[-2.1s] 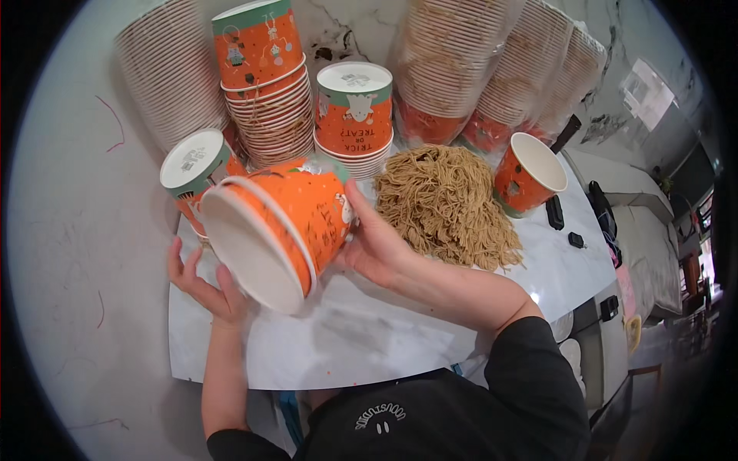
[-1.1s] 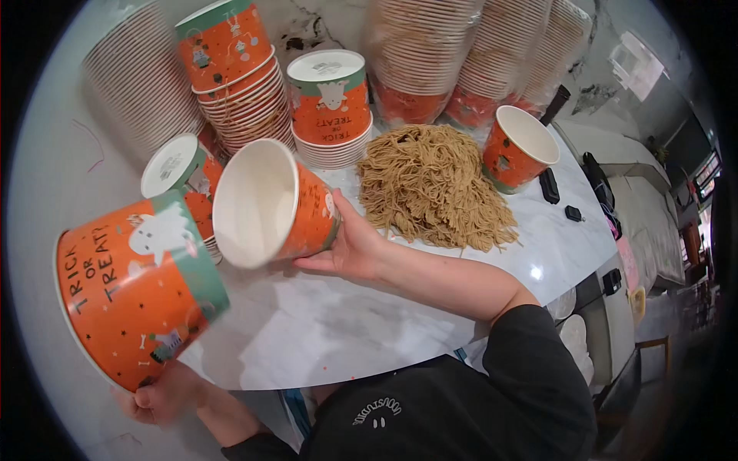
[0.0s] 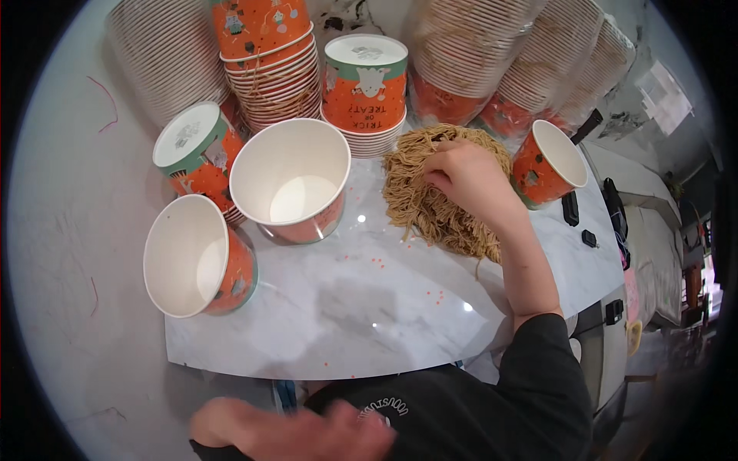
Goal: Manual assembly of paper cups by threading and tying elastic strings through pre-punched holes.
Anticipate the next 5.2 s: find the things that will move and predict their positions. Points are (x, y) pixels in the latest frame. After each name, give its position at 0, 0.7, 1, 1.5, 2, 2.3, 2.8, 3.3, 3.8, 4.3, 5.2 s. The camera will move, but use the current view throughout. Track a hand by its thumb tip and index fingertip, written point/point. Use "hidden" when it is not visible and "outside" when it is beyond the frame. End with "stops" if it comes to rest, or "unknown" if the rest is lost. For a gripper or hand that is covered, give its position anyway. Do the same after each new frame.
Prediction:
orange Halloween paper bucket: (292, 181) (288, 167) (328, 178) (340, 176) (307, 199) (321, 180) (367, 187) (331, 190) (326, 188) (326, 187) (345, 187)
tan elastic string: hidden (361, 167) (360, 156) (342, 172) hidden hidden hidden (324, 183) (325, 190) (325, 199) (342, 127)
left hand: (333, 424)/(327, 422) (335, 196)/(327, 169) (328, 189)/(333, 161) (305, 204)/(318, 156) (282, 257)/(308, 141) (303, 241)/(294, 119) (352, 254)/(349, 185) (318, 195)/(309, 154) (323, 200)/(309, 157) (323, 204)/(313, 171) (313, 182)/(312, 160)
right hand: (431, 179)/(431, 175) (380, 169)/(376, 158) (380, 161)/(374, 148) (368, 170)/(354, 158) (351, 169)/(351, 156) (341, 197)/(333, 186) (364, 130)/(360, 117) (345, 189)/(342, 178) (341, 189)/(340, 177) (343, 196)/(338, 185) (355, 145)/(352, 129)

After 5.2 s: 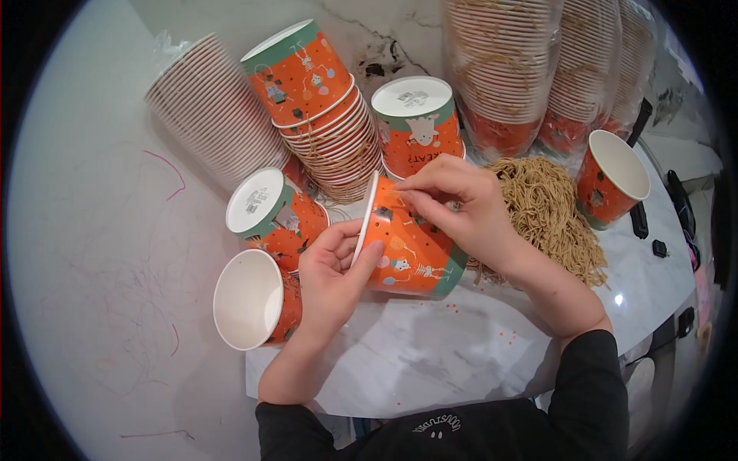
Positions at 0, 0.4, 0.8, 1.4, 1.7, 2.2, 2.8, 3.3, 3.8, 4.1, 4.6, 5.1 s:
orange Halloween paper bucket: (411, 240) (408, 244) (419, 269) (413, 279) (415, 289) (399, 272) (408, 261) (396, 272) (396, 355) (401, 331) (400, 341) (410, 364)
tan elastic string: (395, 189) (396, 231) hidden hidden hidden (411, 267) (420, 246) (328, 303) (400, 198) (382, 259) (365, 259) (377, 279)
left hand: (376, 244)/(373, 221) (387, 251)/(381, 234) (395, 259)/(389, 219) (378, 247)/(388, 228) (387, 258)/(396, 249) (372, 278)/(374, 274) (346, 261)/(351, 264) (306, 305)/(309, 294) (334, 266)/(339, 264) (379, 244)/(385, 248) (356, 229)/(362, 227) (317, 222)/(315, 213)
right hand: (411, 205)/(405, 190) (416, 240)/(412, 230) (418, 245)/(413, 233) (418, 249)/(416, 240) (413, 259)/(418, 246) (438, 226)/(432, 215) (517, 218)/(522, 223) (349, 180)/(325, 161) (384, 161)/(369, 145) (410, 187)/(413, 175) (371, 278)/(379, 274) (384, 305)/(384, 299)

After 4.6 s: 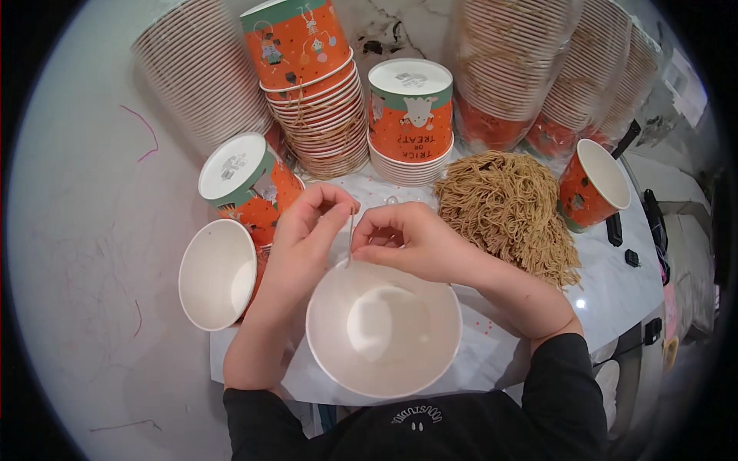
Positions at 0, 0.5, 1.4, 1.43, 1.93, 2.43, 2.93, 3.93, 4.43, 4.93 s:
orange Halloween paper bucket: (383, 326) (393, 350) (455, 309) (454, 310) (447, 294) (450, 301) (444, 303) (433, 315) (425, 312) (419, 312)
tan elastic string: (351, 236) (361, 258) (408, 236) (408, 236) (397, 216) (397, 224) (394, 233) (384, 235) (388, 224) (393, 220)
left hand: (343, 204)/(349, 202) (300, 193)/(299, 183) (395, 226)/(416, 225) (395, 226)/(414, 226) (384, 223)/(396, 212) (390, 229)/(401, 208) (383, 236)/(390, 220) (384, 234)/(387, 229) (387, 227)/(385, 218) (387, 226)/(387, 218)
right hand: (356, 256)/(363, 254) (368, 286)/(367, 281) (418, 237)/(414, 229) (418, 237)/(414, 230) (432, 219)/(428, 206) (421, 213)/(420, 206) (413, 245)/(410, 233) (401, 250)/(405, 239) (400, 226)/(401, 223) (400, 219)/(404, 215)

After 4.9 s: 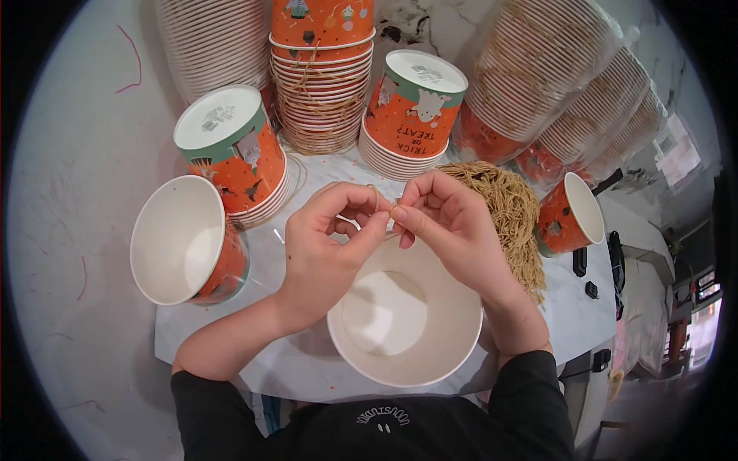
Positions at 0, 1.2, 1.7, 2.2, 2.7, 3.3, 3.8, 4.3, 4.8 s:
orange Halloween paper bucket: (402, 311) (399, 310) (398, 311) (398, 310) (395, 318) (384, 310) (376, 304) (358, 318) (360, 319)
tan elastic string: (389, 210) (389, 213) (381, 217) (392, 212) (382, 223) (346, 225) (372, 207) (383, 184) (342, 233)
left hand: (381, 215)/(382, 207) (383, 212)/(385, 212) (372, 196)/(375, 196) (381, 208)/(383, 199) (380, 217)/(384, 201) (343, 195)/(346, 195) (341, 196)/(355, 200) (340, 221)/(344, 214) (320, 204)/(317, 200)
right hand: (398, 211)/(400, 207) (399, 220)/(398, 212) (401, 224)/(399, 214) (395, 223)/(392, 205) (382, 236)/(384, 218) (378, 253)/(373, 232) (372, 241)/(364, 189) (491, 138)/(459, 100) (494, 161)/(479, 133)

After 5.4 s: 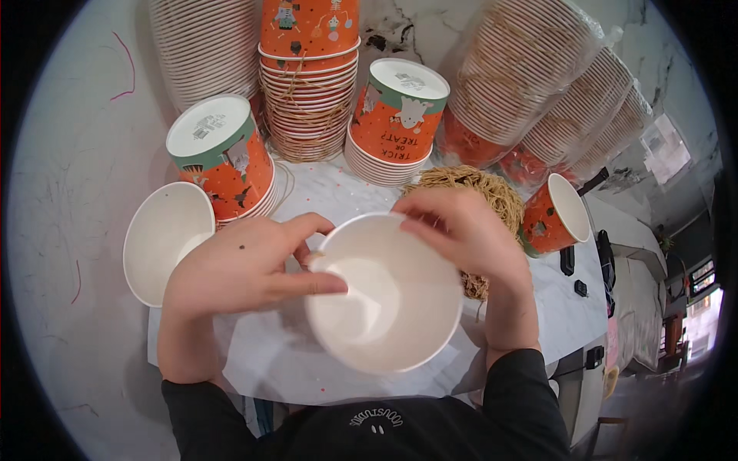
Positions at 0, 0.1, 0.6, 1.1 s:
orange Halloween paper bucket: (383, 293) (404, 267) (430, 189) (323, 278)
tan elastic string: (314, 256) (339, 239) (277, 218) (332, 202)
left hand: (341, 269)/(321, 242) (348, 287)/(336, 245) (271, 224)/(289, 266) (301, 177)/(328, 168)
right hand: (409, 229)/(405, 213) (434, 202)/(431, 189) (488, 157)/(486, 148) (390, 205)/(364, 201)

